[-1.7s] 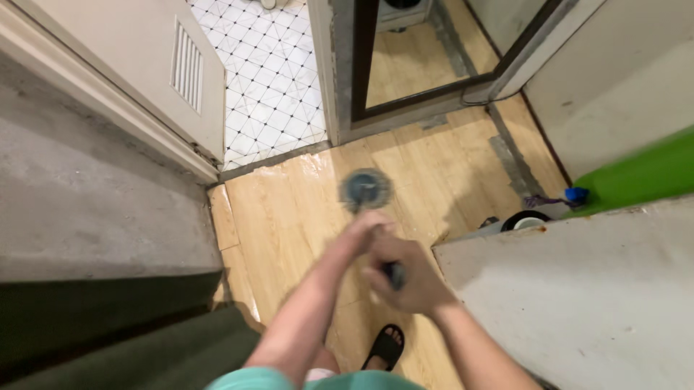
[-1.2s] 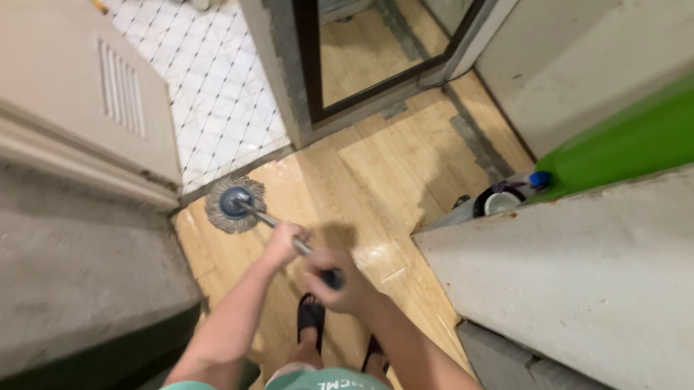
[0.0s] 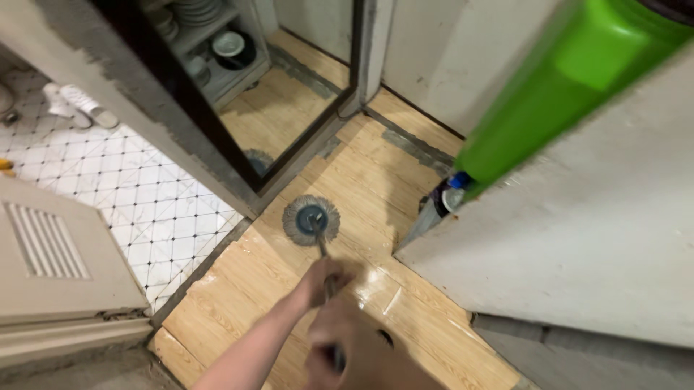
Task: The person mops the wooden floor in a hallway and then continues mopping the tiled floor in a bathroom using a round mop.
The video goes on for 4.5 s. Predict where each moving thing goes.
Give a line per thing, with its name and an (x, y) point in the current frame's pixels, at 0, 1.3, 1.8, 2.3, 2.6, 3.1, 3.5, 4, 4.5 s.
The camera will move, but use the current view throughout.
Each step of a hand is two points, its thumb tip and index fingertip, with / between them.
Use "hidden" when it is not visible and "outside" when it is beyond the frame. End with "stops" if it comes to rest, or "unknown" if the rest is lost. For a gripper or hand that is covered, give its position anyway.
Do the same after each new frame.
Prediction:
round spin mop with grey handle: (320, 238) (308, 242) (351, 207) (376, 231) (373, 231) (385, 241) (365, 232) (272, 241) (156, 270)
left hand: (347, 276)/(334, 282) (289, 277)/(284, 272) (342, 244)/(342, 239) (367, 259)/(364, 259) (356, 259)/(357, 262) (359, 279)/(359, 280) (355, 269)/(351, 263) (299, 264)/(299, 262) (211, 271)/(209, 274)
right hand: (316, 364)/(332, 360) (199, 314)/(204, 318) (275, 293)/(279, 301) (330, 292)/(331, 302) (289, 337)/(295, 347) (314, 334)/(313, 342) (295, 309)/(299, 321) (249, 296)/(261, 305) (111, 385)/(119, 383)

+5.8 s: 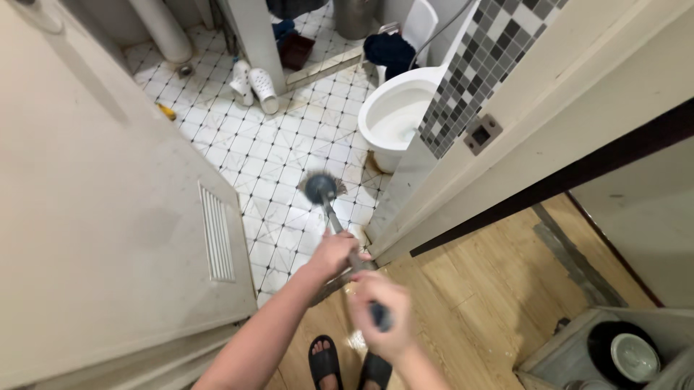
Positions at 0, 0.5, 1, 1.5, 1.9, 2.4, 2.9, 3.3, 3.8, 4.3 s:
round spin mop with grey handle: (331, 214) (332, 223) (345, 251) (331, 219) (328, 192) (334, 142) (342, 112) (330, 95) (278, 122) (255, 140)
left hand: (363, 257)/(349, 255) (352, 247)/(346, 253) (362, 278)/(352, 287) (339, 229)/(332, 238) (325, 209)/(328, 214) (337, 180)/(333, 184) (362, 169)/(350, 170) (344, 149)/(334, 151) (303, 166)/(298, 170) (276, 174)/(277, 177)
right hand: (352, 297)/(361, 307) (344, 281)/(357, 288) (344, 335)/(356, 337) (316, 256)/(324, 259) (320, 239)/(326, 241) (332, 192)/(338, 195) (346, 149)/(353, 153) (325, 146)/(332, 150) (290, 167)/(296, 169) (274, 174)/(276, 177)

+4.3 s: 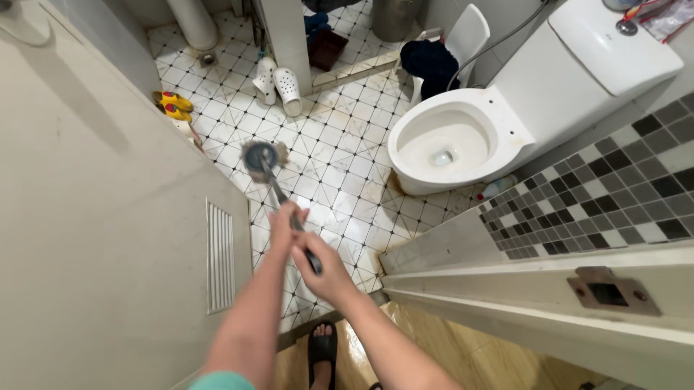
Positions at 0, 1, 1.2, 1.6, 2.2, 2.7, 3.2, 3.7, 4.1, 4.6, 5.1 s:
round spin mop with grey handle: (274, 186) (300, 303) (292, 330) (324, 197) (333, 69) (320, 50) (327, 69) (363, 21) (380, 7) outside outside
left hand: (294, 212)/(295, 215) (343, 293)/(335, 299) (342, 291)/(341, 292) (376, 208)/(369, 212) (325, 179)/(309, 157) (316, 132)/(317, 101) (349, 129)/(341, 135) (336, 118)/(331, 90) (333, 87)/(325, 68) (381, 13)/(382, 31) outside
right hand: (295, 257)/(296, 258) (357, 357)/(355, 373) (351, 311)/(363, 336) (373, 196)/(379, 214) (346, 104)/(349, 103) (332, 97)/(333, 95) (310, 109)/(313, 105) (366, 62)/(366, 59) (383, 32)/(388, 28) outside outside

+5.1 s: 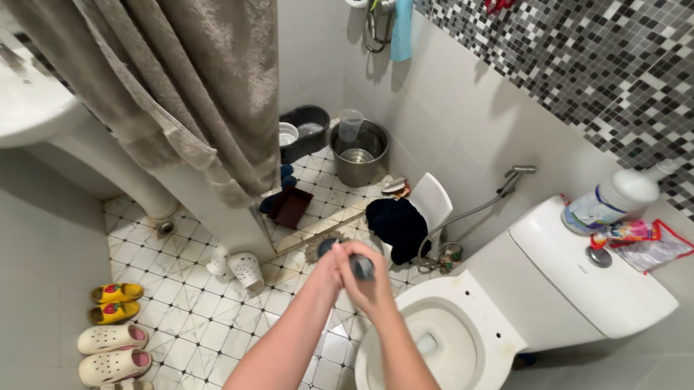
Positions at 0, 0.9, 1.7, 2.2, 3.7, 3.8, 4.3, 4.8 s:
round spin mop with grey handle: (338, 252) (264, 77) (248, 92) (258, 87) outside outside outside hidden
left hand: (355, 242)/(358, 248) (286, 110)/(281, 116) (249, 117)/(258, 121) (267, 146)/(275, 154) (264, 97)/(268, 103) (263, 107)/(267, 113) (300, 180)/(298, 185) (404, 334)/(395, 328)
right hand: (335, 248)/(336, 263) (228, 115)/(239, 112) (235, 119)/(241, 116) (261, 112)/(263, 116) (241, 67)/(240, 38) (245, 85)/(238, 58) (293, 185)/(287, 159) (393, 379)/(410, 352)

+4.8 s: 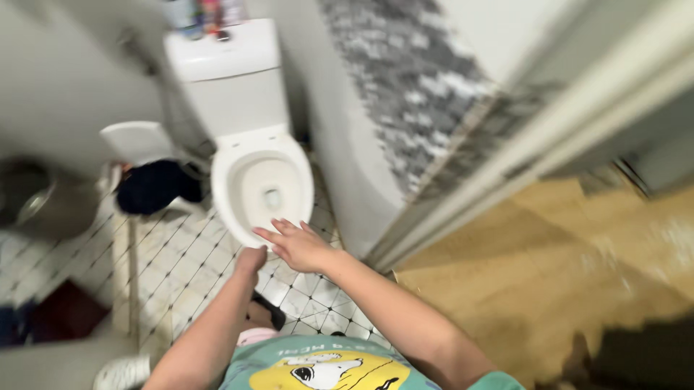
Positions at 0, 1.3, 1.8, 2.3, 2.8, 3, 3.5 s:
left hand: (267, 247)/(263, 257) (548, 248)/(537, 239) (602, 233)/(590, 224) (607, 206)/(592, 198) (644, 165)/(630, 157) (672, 144)/(665, 133) outside
right hand: (275, 251)/(254, 232) (580, 245)/(601, 233) (661, 238)/(678, 225) (684, 215)/outside outside outside outside

